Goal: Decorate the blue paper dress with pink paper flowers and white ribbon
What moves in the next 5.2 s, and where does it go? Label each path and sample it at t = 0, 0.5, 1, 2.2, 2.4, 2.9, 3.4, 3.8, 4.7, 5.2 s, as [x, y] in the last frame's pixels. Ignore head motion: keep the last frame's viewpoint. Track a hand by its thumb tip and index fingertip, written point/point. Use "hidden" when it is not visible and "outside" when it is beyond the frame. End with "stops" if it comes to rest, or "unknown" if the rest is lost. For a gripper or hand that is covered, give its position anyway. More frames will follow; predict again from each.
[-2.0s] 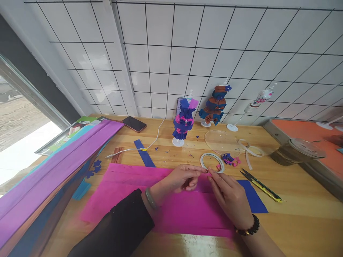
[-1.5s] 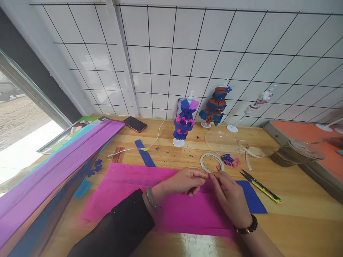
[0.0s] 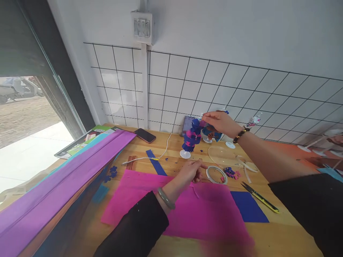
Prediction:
blue and pink paper dress on a mini mannequin: [192, 137] [192, 138] [194, 141] [201, 143] [200, 144] [196, 144] stops
left hand: [202, 159]/[208, 169] [197, 159]/[201, 164] [196, 159]/[197, 161] [203, 134]/[195, 122] [201, 134]/[195, 121] [198, 132]/[192, 120] stops
right hand: [203, 118]/[203, 122] [200, 116]/[202, 122] [201, 119]/[204, 123] [212, 131]/[205, 128] [211, 132]/[203, 130] [211, 138]/[201, 128] [209, 140]/[201, 129] [210, 140]/[201, 128] [211, 138]/[203, 126] [209, 132]/[207, 127]

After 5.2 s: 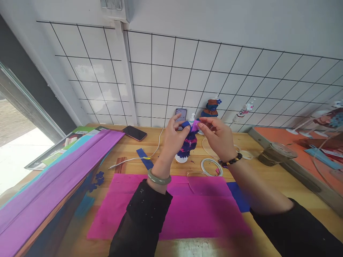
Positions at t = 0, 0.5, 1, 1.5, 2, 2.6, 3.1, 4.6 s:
left hand: [190, 127]/[183, 115] [191, 128]/[184, 115] [190, 128]/[183, 115] [189, 127]/[183, 114] [190, 127]/[183, 115] [189, 127]/[182, 114] [191, 127]/[185, 115] [136, 157]/[133, 146]
right hand: [201, 125]/[199, 120] [198, 124]/[198, 122] [200, 123]/[199, 122] [200, 122]/[199, 121] [200, 122]/[199, 121] [206, 125]/[201, 122] [185, 160]/[185, 156] unknown

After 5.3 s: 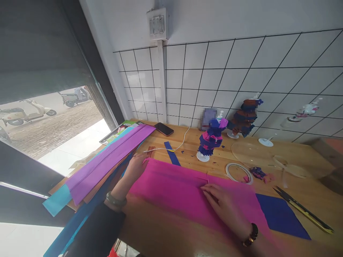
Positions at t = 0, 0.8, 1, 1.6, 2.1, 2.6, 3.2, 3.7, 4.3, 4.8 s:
small pink paper flower: hidden hidden hidden [184, 170] [185, 171] [184, 172] [184, 172] [191, 167] [209, 166] [209, 176]
left hand: [150, 160]/[152, 158] [162, 171]/[164, 174] [162, 175]/[164, 179] [160, 178]/[165, 181] [161, 178]/[166, 179] [160, 179]/[165, 180] [159, 178]/[165, 180] [161, 183]/[168, 177] [185, 201]/[179, 199] [173, 165]/[176, 163]
right hand: [206, 193]/[200, 191] [208, 195]/[202, 187] [209, 185]/[204, 178] [186, 172]/[187, 175] [187, 171]/[187, 176] [187, 171]/[188, 176] [187, 170]/[187, 175] [192, 164]/[191, 169] [210, 164]/[208, 170] [210, 175]/[210, 183]

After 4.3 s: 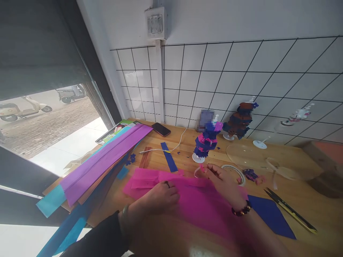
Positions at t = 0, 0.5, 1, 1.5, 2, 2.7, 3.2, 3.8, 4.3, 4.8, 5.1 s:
large pink paper sheet: [185, 201] [183, 197] [185, 191] stops
small pink paper flower: [203, 169] [202, 178] [213, 173] [218, 164] [213, 162] [222, 128] [218, 126] stops
left hand: [179, 202]/[174, 201] [169, 167]/[171, 164] [199, 165]/[199, 168] [221, 167]/[223, 170] [217, 166]/[219, 170] [212, 129]/[206, 119] [211, 126]/[211, 118] stops
right hand: [204, 167]/[201, 172] [204, 178]/[203, 185] [216, 172]/[213, 179] [223, 172]/[218, 169] [219, 164]/[220, 157] [229, 128]/[236, 121] [225, 124]/[232, 116] [221, 124]/[230, 116] [221, 124]/[227, 117] [227, 123]/[227, 119] [222, 123]/[226, 118]

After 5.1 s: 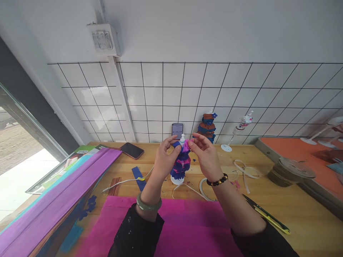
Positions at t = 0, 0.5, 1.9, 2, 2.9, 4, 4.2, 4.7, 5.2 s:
short white ribbon strip: [182, 185] [182, 185] [182, 185] [182, 185] [182, 185] [181, 186] [182, 187] [197, 199] [202, 218]
left hand: [181, 147]/[178, 136] [181, 147]/[178, 136] [213, 208]/[213, 212] [218, 229]/[212, 234] [213, 249]/[205, 248] [213, 248]/[206, 247] [214, 247]/[207, 248] [215, 234]/[217, 242] [197, 207]/[194, 205]
right hand: [190, 142]/[193, 135] [206, 147]/[205, 142] [246, 220]/[253, 232] [250, 220]/[259, 238] [235, 207]/[234, 213] [194, 187]/[192, 190] [194, 189]/[192, 192] [211, 201]/[208, 202] [211, 207]/[206, 206]

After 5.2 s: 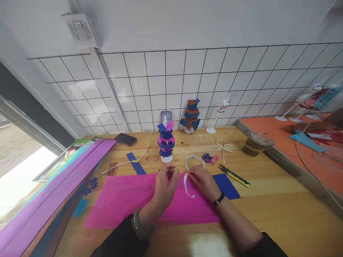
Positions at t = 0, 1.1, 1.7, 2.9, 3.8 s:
short white ribbon strip: [185, 185] [183, 183] [185, 177] [186, 174] [181, 185]
left hand: [176, 173]/[175, 172] [185, 182]/[181, 168] stops

